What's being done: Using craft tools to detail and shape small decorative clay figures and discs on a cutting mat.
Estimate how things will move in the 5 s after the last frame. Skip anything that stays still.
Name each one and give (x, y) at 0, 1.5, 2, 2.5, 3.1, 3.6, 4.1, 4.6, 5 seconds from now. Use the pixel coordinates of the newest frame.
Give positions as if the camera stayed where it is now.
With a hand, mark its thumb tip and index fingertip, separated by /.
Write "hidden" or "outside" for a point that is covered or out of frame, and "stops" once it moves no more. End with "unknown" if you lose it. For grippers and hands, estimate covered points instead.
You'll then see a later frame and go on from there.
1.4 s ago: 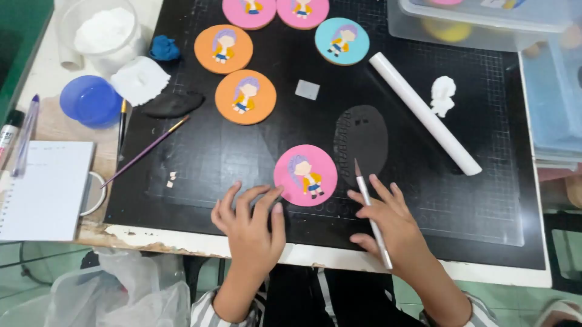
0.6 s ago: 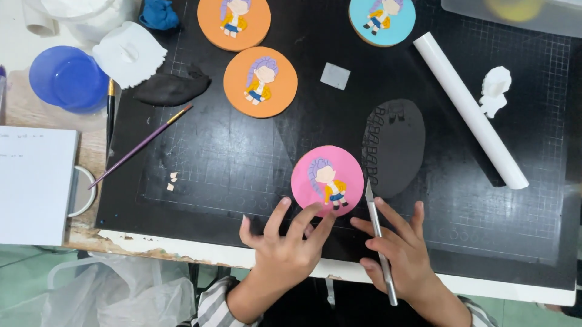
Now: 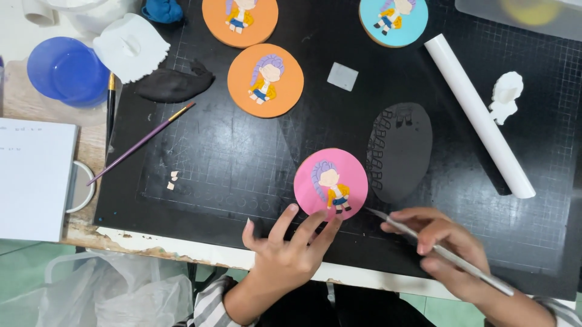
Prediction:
silver craft knife: (443, 252) (409, 244) (411, 242) (411, 239) (427, 254) (369, 259) (396, 265) (352, 210) (336, 209)
left hand: (334, 222)/(333, 221) (329, 217)/(328, 219) (335, 217)/(330, 217) (334, 217)/(329, 219) (308, 221)/(328, 223) (301, 225)/(328, 224) (304, 231)/(339, 221) (289, 232)/(315, 219) (290, 234)/(312, 221)
right hand: (423, 257)/(419, 255) (370, 237)/(389, 240) (373, 237)/(390, 239) (371, 236)/(388, 237) (424, 275)/(403, 247) (340, 270)/(361, 246) (373, 253)/(380, 244) (327, 236)/(338, 198) (310, 225)/(322, 194)

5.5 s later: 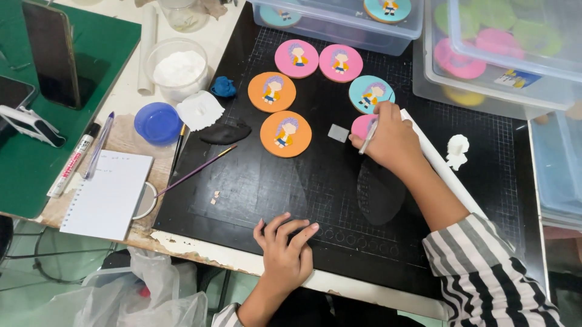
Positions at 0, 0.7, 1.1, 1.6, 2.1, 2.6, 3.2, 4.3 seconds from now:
silver craft knife: (374, 128) (379, 134) (369, 121) (349, 79) (334, 69) (348, 68) (330, 247) (445, 162)
pink disc with clay girl in black shoes: (371, 133) (374, 130) (360, 118) (329, 101) stops
pink disc with barefoot clay girl: (341, 63) (341, 63) (341, 63) (341, 63) (337, 60) (342, 61) (321, 224) (319, 221)
left hand: (297, 242)/(316, 228) (300, 241)/(318, 229) (300, 243)/(318, 229) (302, 245)/(320, 230) (313, 237)/(322, 227) (300, 242)/(320, 228) (296, 231)/(289, 201) (278, 279)/(275, 274)
right hand: (353, 139)/(377, 116) (356, 151)/(377, 124) (349, 142)/(365, 109) (326, 93)/(339, 65) (320, 74)/(337, 53) (326, 75)/(346, 53) (310, 253)/(319, 228) (406, 147)/(414, 147)

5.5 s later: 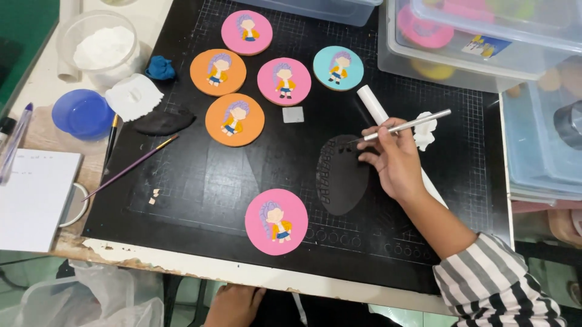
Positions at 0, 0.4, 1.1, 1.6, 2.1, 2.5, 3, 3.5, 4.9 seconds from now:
silver craft knife: (401, 127) (410, 133) (379, 155) (368, 197) (380, 182) (383, 152) (375, 161) (372, 162) (376, 156)
pink disc with barefoot clay girl: (276, 222) (276, 222) (266, 214) (264, 208) stops
right hand: (382, 128)/(382, 127) (389, 132)/(389, 130) (346, 152)/(355, 153) (339, 208)/(350, 203) (346, 192)/(360, 183) (354, 150)/(368, 149) (343, 156)/(357, 157) (342, 157)/(355, 157) (346, 154)/(359, 149)

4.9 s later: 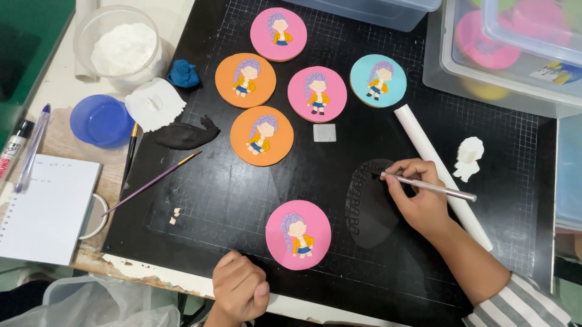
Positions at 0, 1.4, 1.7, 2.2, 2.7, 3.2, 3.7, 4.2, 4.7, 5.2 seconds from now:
silver craft knife: (425, 185) (422, 154) (420, 144) (418, 139) (419, 141) (418, 156) (428, 155) (420, 154) stops
right hand: (389, 177)/(405, 175) (391, 166)/(410, 137) (391, 160)/(408, 131) (391, 157)/(405, 128) (390, 159)/(404, 132) (387, 165)/(405, 149) (393, 162)/(414, 147) (386, 163)/(408, 150) (387, 163)/(405, 147) (387, 163)/(404, 138)

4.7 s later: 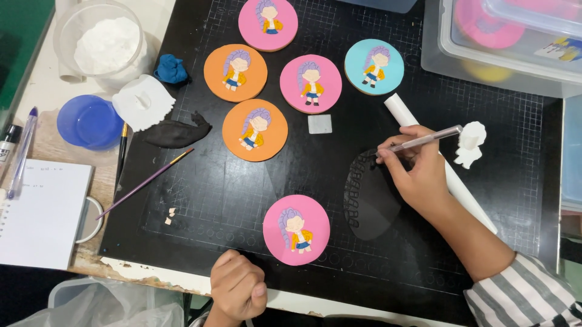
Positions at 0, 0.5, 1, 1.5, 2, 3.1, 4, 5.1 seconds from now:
silver craft knife: (417, 142) (417, 140) (419, 142) (401, 131) (394, 133) (387, 141) (387, 141) (428, 124)
right hand: (384, 151)/(402, 134) (385, 151)/(402, 125) (389, 150)/(400, 132) (383, 147)/(395, 131) (375, 147)/(388, 133) (373, 153)/(382, 139) (373, 155)/(381, 141) (409, 135)/(416, 113)

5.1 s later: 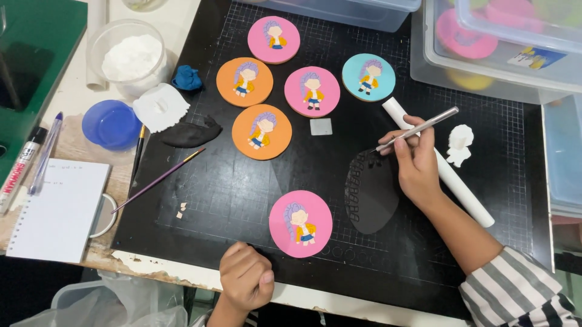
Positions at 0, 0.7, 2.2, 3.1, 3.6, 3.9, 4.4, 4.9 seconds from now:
silver craft knife: (415, 130) (416, 130) (411, 133) (426, 133) (422, 136) stops
left hand: (268, 272)/(263, 280) (267, 273)/(262, 281) (356, 169)/(358, 159) (349, 187)/(347, 179) (305, 270)/(301, 270) (297, 265)/(295, 269) (288, 270)/(296, 271) (286, 269)/(297, 264)
right hand: (399, 140)/(404, 120) (399, 139)/(406, 119) (401, 141)/(405, 119) (417, 139)/(422, 118) (411, 142)/(417, 123) stops

